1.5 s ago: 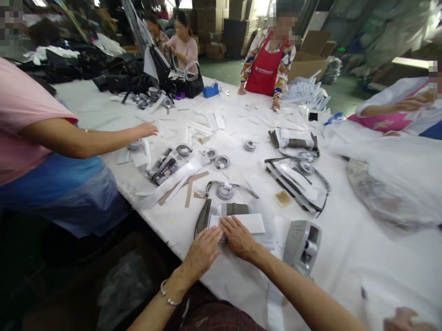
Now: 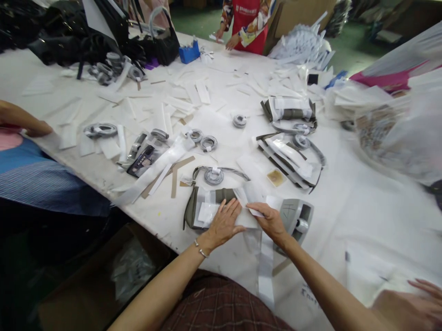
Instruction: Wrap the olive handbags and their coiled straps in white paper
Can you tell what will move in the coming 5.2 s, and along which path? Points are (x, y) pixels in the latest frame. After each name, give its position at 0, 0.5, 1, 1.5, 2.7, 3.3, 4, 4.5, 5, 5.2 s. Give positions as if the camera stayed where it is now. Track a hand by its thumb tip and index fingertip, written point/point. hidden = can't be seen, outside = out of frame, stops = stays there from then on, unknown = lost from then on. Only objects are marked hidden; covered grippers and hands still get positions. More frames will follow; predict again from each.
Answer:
left hand: (247, 230)/(243, 206) (241, 226)/(252, 217) (240, 230)/(253, 225) (234, 238)/(241, 235) (232, 241)/(239, 233) (228, 238)/(237, 230) (227, 238)/(236, 229) stops
right hand: (253, 213)/(247, 206) (253, 229)/(249, 226) (255, 245)/(251, 244) (235, 264)/(234, 271) (235, 218)/(237, 219) unknown

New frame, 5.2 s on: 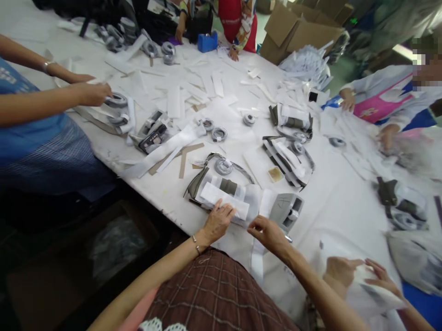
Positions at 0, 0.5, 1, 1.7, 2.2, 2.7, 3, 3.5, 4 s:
left hand: (229, 218)/(237, 211) (230, 217)/(237, 209) (230, 219)/(236, 210) (209, 186)/(210, 174) (202, 184)/(201, 172) (203, 182)/(201, 171) (204, 188)/(207, 174) (206, 206)/(214, 187) (207, 198)/(214, 185)

